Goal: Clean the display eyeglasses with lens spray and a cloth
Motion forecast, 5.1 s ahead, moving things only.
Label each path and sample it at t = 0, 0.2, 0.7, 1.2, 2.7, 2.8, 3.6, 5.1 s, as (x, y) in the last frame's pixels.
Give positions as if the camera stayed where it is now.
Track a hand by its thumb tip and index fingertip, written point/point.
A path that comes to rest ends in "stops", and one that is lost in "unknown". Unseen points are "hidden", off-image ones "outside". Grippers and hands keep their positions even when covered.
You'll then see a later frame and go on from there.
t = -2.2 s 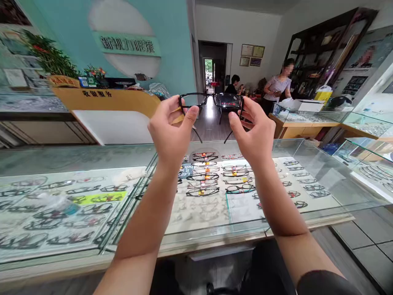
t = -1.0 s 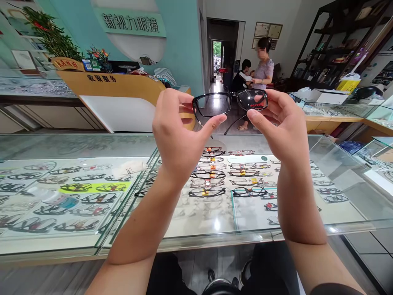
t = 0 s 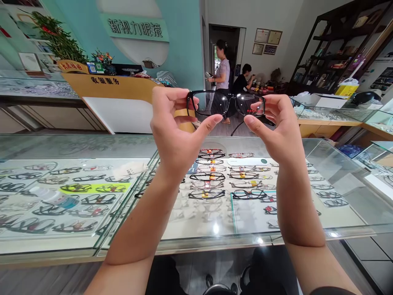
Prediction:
left hand: (223, 121)/(190, 92) (227, 122)/(192, 95) (223, 118)/(194, 97) (217, 116)/(197, 94) (224, 119)/(193, 94) (223, 120)/(192, 92) (205, 119)/(185, 86) (216, 113)/(189, 87)
right hand: (245, 120)/(256, 100) (244, 121)/(251, 103) (246, 118)/(258, 100) (255, 116)/(262, 90) (254, 118)/(252, 99) (253, 119)/(252, 97) (246, 118)/(260, 80) (245, 114)/(253, 87)

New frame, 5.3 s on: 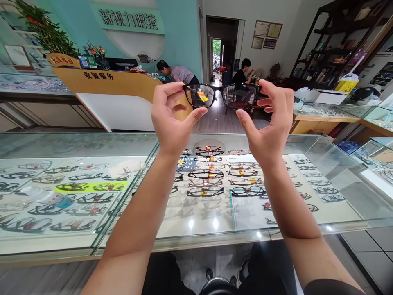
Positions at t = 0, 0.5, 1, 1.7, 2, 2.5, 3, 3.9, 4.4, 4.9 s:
black-framed eyeglasses with yellow tag: (220, 95) (219, 97) (209, 145) (209, 151) (210, 152) (213, 159) (221, 163) (217, 156) (229, 159) (251, 154)
left hand: (205, 109)/(185, 81) (212, 109)/(178, 80) (206, 146)/(181, 130) (209, 154)/(187, 137) (209, 155)/(189, 137) (219, 164)/(208, 146) (221, 167)/(210, 145) (219, 159)/(217, 162) (223, 158)/(220, 159) (242, 154)/(240, 153)
right hand: (243, 112)/(257, 71) (244, 113)/(267, 66) (235, 147)/(240, 126) (234, 149)/(225, 143) (236, 149)/(227, 143) (224, 160)/(223, 162) (225, 162)/(225, 164) (219, 163)/(215, 160) (266, 132)/(274, 148) (279, 133)/(283, 146)

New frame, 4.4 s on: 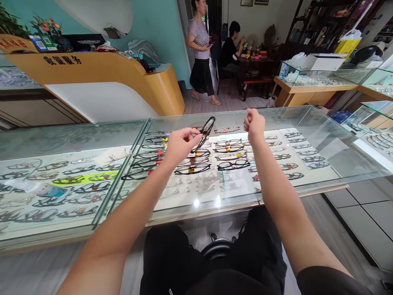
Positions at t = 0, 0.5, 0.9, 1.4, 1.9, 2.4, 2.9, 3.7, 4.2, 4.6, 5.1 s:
black-framed eyeglasses with yellow tag: (203, 134) (232, 130) (227, 135) stops
thin reddish metal-framed eyeglasses: (227, 129) (227, 129) (227, 129) (226, 129) (220, 116) (189, 129) (199, 134) (199, 134) (199, 133) stops
left hand: (202, 136)/(200, 138) (227, 131)/(225, 131) (227, 136)/(225, 135) (226, 129)/(224, 129) (223, 115)/(220, 117) (189, 130)/(186, 133) (193, 135)/(193, 139) (197, 139)/(196, 139) (196, 137)/(195, 138) stops
right hand: (247, 104)/(255, 121) (261, 105)/(266, 118) (263, 102)/(262, 118) (270, 99)/(256, 119) (269, 98)/(255, 119) (232, 113)/(237, 124) (212, 132)/(221, 138) (196, 143)/(214, 143) (196, 141)/(214, 143) (218, 125)/(227, 132) (212, 132)/(212, 132)

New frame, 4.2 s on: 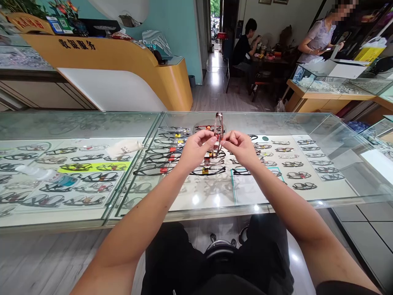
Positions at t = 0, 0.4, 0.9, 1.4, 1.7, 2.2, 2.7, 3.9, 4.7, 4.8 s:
thin reddish metal-framed eyeglasses: (219, 134) (217, 132) (218, 131) (220, 129) (203, 120) (221, 131) (224, 128) (233, 122) stops
small lens spray bottle: (50, 175) (50, 175) (50, 175) (50, 175) (50, 175) (50, 175) (50, 175) (67, 172) (187, 127) (188, 130)
left hand: (220, 138)/(215, 139) (218, 137)/(213, 139) (219, 137)/(214, 140) (217, 135)/(210, 136) (204, 126)/(198, 129) (222, 143)/(216, 142) (191, 127)/(189, 125) (85, 175)/(65, 174) (202, 136)/(194, 133) (203, 138)/(194, 136)
right hand: (219, 142)/(237, 145) (242, 126)/(252, 135) (236, 133)/(236, 134) (229, 138)/(224, 134) (229, 137)/(229, 136) (211, 152)/(210, 139) (217, 147)/(216, 140) (225, 139)/(224, 128) (224, 138)/(223, 130) (223, 140)/(221, 131)

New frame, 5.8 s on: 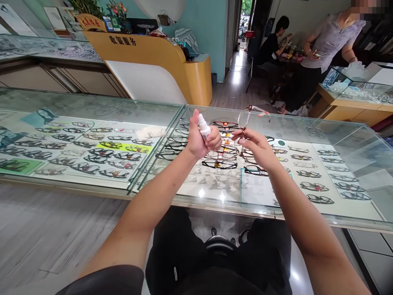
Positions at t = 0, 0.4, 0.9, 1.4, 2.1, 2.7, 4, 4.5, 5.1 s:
thin reddish metal-framed eyeglasses: (244, 125) (235, 136) (234, 133) (242, 128) (247, 128) (246, 129) (242, 132) stops
small lens spray bottle: (206, 130) (216, 136) (218, 138) (219, 142) (149, 103) (117, 130) (113, 136) stops
cream cleaning cloth: (150, 133) (150, 133) (150, 133) (150, 133) (150, 133) (150, 133) hidden hidden (163, 127)
left hand: (192, 104)/(205, 139) (222, 121)/(216, 146) (224, 123)/(216, 148) (234, 136)/(217, 152) (155, 102)/(151, 106) (128, 133)/(116, 127) unknown
right hand: (238, 140)/(232, 136) (234, 150)/(224, 148) (236, 147)/(225, 145) (245, 131)/(233, 131) (250, 130)/(237, 129) (250, 131)/(238, 130) (246, 133)/(235, 134) (244, 134)/(234, 135) (243, 135)/(233, 136)

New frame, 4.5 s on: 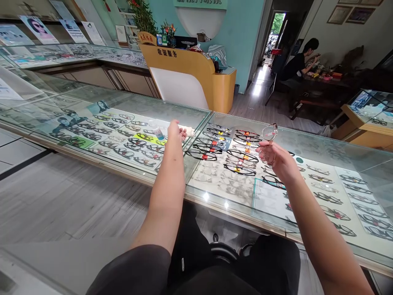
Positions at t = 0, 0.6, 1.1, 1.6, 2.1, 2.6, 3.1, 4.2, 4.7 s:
thin reddish metal-framed eyeglasses: (268, 142) (267, 142) (271, 139) (260, 144) (258, 148) (258, 147) (259, 149) (261, 151) (261, 154)
cream cleaning cloth: hidden (195, 128) (218, 126) (234, 146) (238, 146) (249, 138) (255, 143) (253, 144) (262, 147)
right hand: (270, 145)/(260, 144) (270, 145)/(259, 145) (273, 146)/(261, 146) (263, 155)/(250, 155) (259, 154)/(248, 155) (261, 150)/(248, 153) (259, 150)/(248, 157) (261, 152)/(248, 161) (262, 154)/(252, 166)

